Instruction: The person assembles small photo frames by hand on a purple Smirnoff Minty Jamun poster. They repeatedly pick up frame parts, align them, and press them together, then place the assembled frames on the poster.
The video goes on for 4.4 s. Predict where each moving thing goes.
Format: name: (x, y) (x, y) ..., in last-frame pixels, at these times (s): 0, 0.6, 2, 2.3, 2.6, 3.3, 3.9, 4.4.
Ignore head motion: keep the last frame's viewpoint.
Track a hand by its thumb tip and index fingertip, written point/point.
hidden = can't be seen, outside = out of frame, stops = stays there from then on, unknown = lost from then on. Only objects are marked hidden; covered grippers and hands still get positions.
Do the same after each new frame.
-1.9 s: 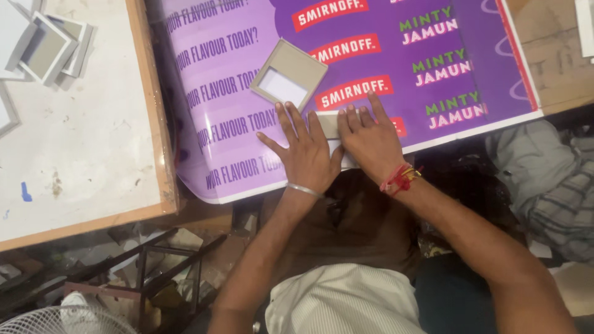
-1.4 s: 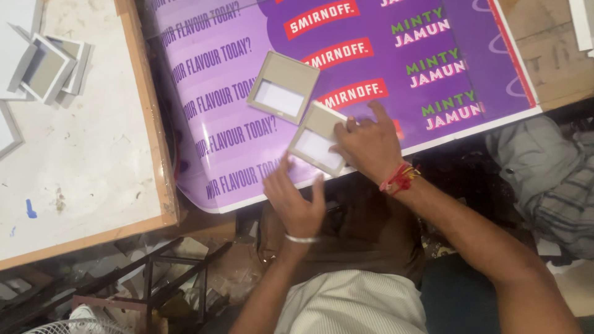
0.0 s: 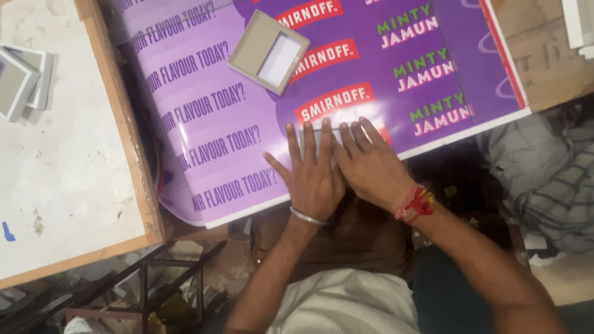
small white and grey box frame: (325, 153) (325, 159) (330, 153) (319, 147) (322, 157) (321, 164) (318, 165) (333, 165)
left hand: (335, 160)/(321, 123) (322, 174)/(288, 149) (314, 170)/(280, 148) (314, 177)/(280, 150) (299, 139)/(293, 97) (330, 175)/(299, 140) (311, 162)/(273, 122) (329, 198)/(301, 128)
right hand: (349, 165)/(337, 136) (334, 191)/(341, 133) (337, 185)/(340, 118) (316, 205)/(335, 157) (323, 193)/(333, 147) (332, 151)/(327, 138) (335, 147)/(346, 131) (358, 129)/(355, 122)

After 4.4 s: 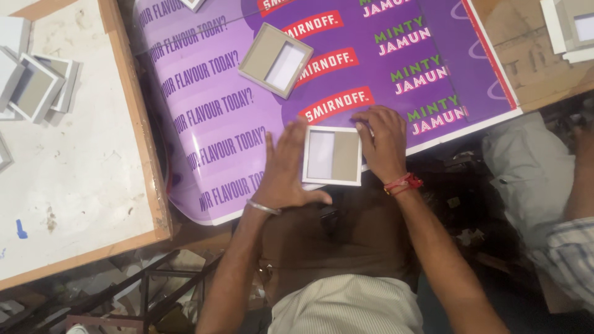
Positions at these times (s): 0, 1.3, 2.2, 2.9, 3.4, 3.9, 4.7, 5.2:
small white and grey box frame: (332, 156) (189, 1) stops
small grey window box frame: (276, 60) (317, 134) (321, 127) (318, 132) (316, 133) (317, 133) (303, 157) (296, 156)
left hand: (329, 191)/(303, 121) (304, 168)/(271, 106) (329, 161)/(302, 101) (329, 162)/(297, 97) (326, 164)/(302, 97) (322, 160)/(295, 112) (289, 150)/(256, 105) (290, 160)/(250, 130)
right hand: (357, 124)/(354, 118) (367, 127)/(377, 102) (326, 161)/(313, 112) (324, 161)/(315, 111) (327, 160)/(321, 106) (320, 163)/(323, 111) (329, 180)/(303, 134) (327, 184)/(284, 133)

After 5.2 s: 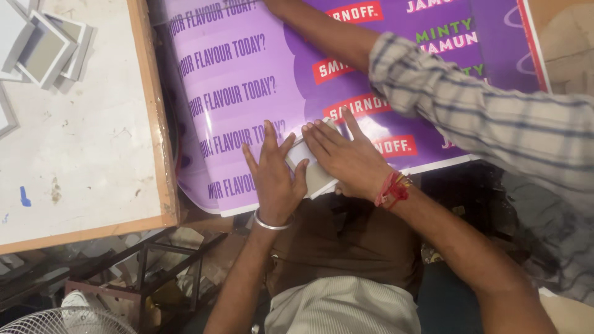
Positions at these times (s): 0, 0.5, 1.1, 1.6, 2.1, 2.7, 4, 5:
small grey window box frame: (317, 160) (317, 160) (317, 160) (319, 160) (330, 150) (332, 154) (330, 151) (337, 156)
left hand: (309, 161)/(272, 125) (319, 168)/(288, 134) (308, 174)/(275, 146) (306, 180)/(281, 156) (326, 201)/(294, 175) (374, 208)/(329, 157) (288, 165)/(286, 164) (316, 171)/(282, 140)
right hand: (344, 189)/(306, 132) (343, 189)/(310, 131) (328, 195)/(319, 136) (315, 192)/(314, 158) (371, 170)/(370, 158) (372, 182)/(363, 168) (378, 182)/(359, 167) (363, 182)/(372, 154)

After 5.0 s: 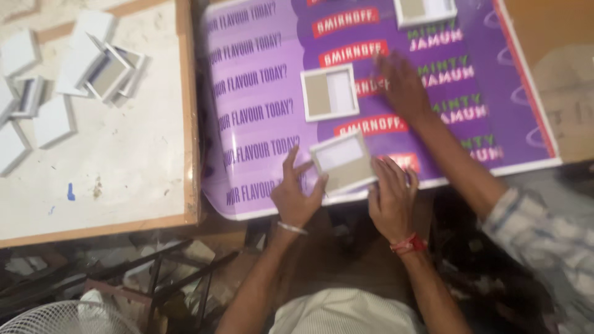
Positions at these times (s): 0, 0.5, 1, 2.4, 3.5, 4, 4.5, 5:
small white and grey box frame: (329, 93) (329, 93) (329, 93) (329, 93) (329, 93) (329, 93) (263, 20) (241, 6)
small grey window box frame: (343, 162) (337, 171) (328, 173) (323, 158) (329, 164) (313, 76) outside outside
left hand: (324, 175)/(294, 146) (323, 163)/(342, 125) (333, 178)/(305, 153) (323, 177)/(298, 140) (338, 181)/(303, 129) (320, 145)/(316, 82) (322, 108)/(336, 80) (348, 137)/(349, 104)
right hand: (368, 188)/(376, 162) (342, 199)/(348, 151) (339, 203)/(337, 160) (326, 204)/(348, 137) (334, 200)/(349, 143) (375, 166)/(390, 129) (355, 172)/(359, 150) (524, 83)/(536, 79)

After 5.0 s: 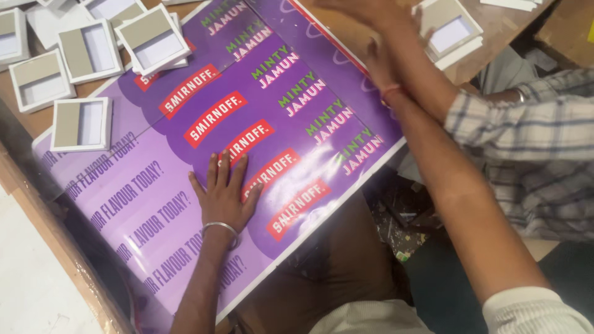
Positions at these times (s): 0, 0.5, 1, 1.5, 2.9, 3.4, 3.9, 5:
grey frame with white paper flaps: (447, 30) (422, 34) (293, 139) (264, 214) (256, 189) (250, 193) (216, 224) (232, 198)
left hand: (260, 185)/(244, 156) (259, 186)/(243, 157) (274, 200)/(244, 172) (288, 217)/(212, 170) (252, 218)/(237, 204) (250, 216)/(237, 201) (196, 231)/(193, 208) (232, 213)/(215, 194)
right hand: (371, 61)/(378, 54) (427, 45)/(426, 29) (324, 182)/(313, 156) (308, 241)/(295, 214) (317, 227)/(301, 200) (314, 229)/(297, 202) (290, 205)/(288, 187) (245, 233)/(228, 219)

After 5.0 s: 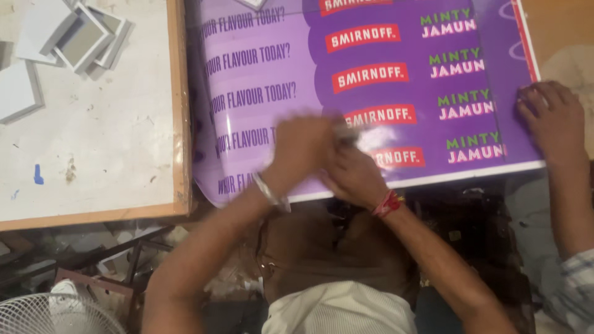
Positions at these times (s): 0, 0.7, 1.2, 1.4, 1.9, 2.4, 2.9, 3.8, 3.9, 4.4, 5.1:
grey frame with white paper flaps: (342, 135) (361, 145) (355, 135) (351, 177) (355, 137) (350, 132) (346, 135) (353, 142) stops
left hand: (336, 147)/(333, 122) (335, 152)/(330, 134) (347, 167)/(347, 165) (348, 198)/(350, 190) (315, 156)/(301, 134) (325, 137)/(316, 127) (337, 159)/(323, 140) (324, 184)/(314, 158) (324, 184)/(312, 156) (311, 144)/(315, 106) (324, 136)/(334, 109)
right hand: (326, 172)/(323, 151) (374, 138)/(370, 123) (366, 134)/(358, 120) (368, 175)/(360, 164) (368, 137)/(379, 115) (362, 132)/(382, 95) (365, 121)/(359, 95) (349, 157)/(337, 140) stops

